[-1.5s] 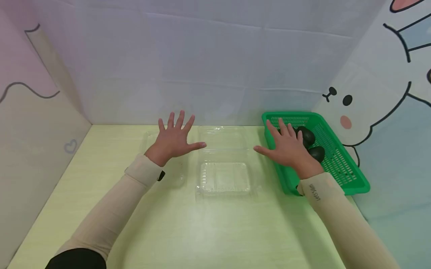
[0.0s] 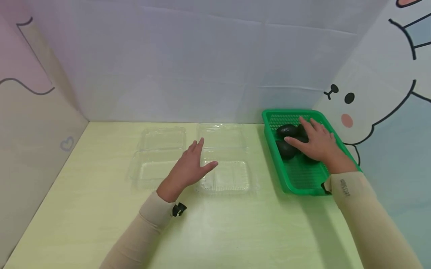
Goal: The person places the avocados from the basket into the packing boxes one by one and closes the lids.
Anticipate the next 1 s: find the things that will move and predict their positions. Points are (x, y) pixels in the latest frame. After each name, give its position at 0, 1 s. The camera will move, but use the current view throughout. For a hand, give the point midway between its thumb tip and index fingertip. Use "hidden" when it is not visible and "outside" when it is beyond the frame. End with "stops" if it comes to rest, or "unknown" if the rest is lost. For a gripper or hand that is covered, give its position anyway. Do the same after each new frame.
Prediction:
left hand: (208, 151) (195, 158)
right hand: (294, 128) (289, 119)

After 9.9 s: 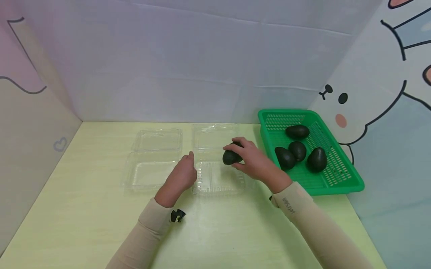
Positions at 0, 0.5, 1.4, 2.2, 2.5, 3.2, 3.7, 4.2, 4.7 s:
dark green avocado: (232, 156) (227, 162) (227, 167) (228, 168) (228, 169) (228, 169) (227, 168) (231, 168) (236, 167)
right hand: (227, 158) (222, 163) (223, 168) (224, 170) (224, 170) (224, 170) (224, 170) (227, 167) (243, 152)

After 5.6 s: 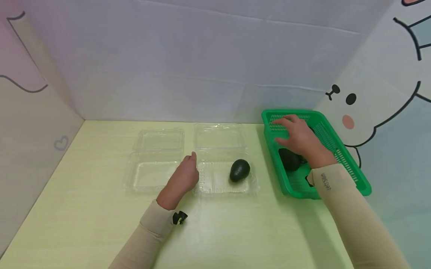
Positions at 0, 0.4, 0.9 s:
right hand: (274, 132) (279, 130) (284, 125)

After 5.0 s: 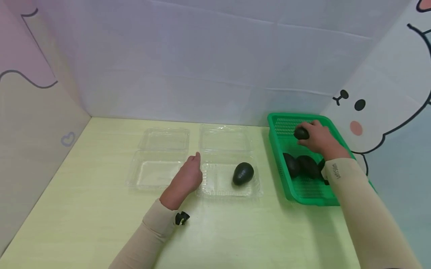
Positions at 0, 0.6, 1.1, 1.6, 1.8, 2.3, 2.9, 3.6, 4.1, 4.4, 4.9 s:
dark green avocado: (302, 134) (287, 131) (276, 133) (273, 134) (272, 134) (260, 136) (238, 148) (223, 161) (219, 167) (219, 170) (218, 170)
right hand: (297, 135) (280, 132) (270, 133) (267, 135) (266, 135) (254, 138) (232, 151) (217, 164) (214, 170) (213, 173) (213, 174)

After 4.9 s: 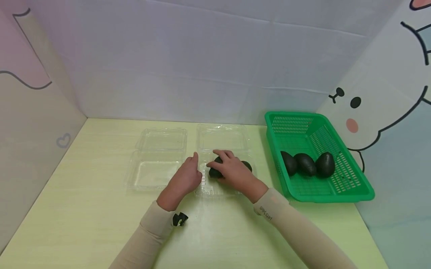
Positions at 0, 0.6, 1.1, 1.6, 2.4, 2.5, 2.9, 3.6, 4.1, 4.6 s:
right hand: (211, 173) (212, 174) (212, 175) (211, 172) (231, 157) (233, 156) (243, 153) (268, 150) (271, 149) (282, 145)

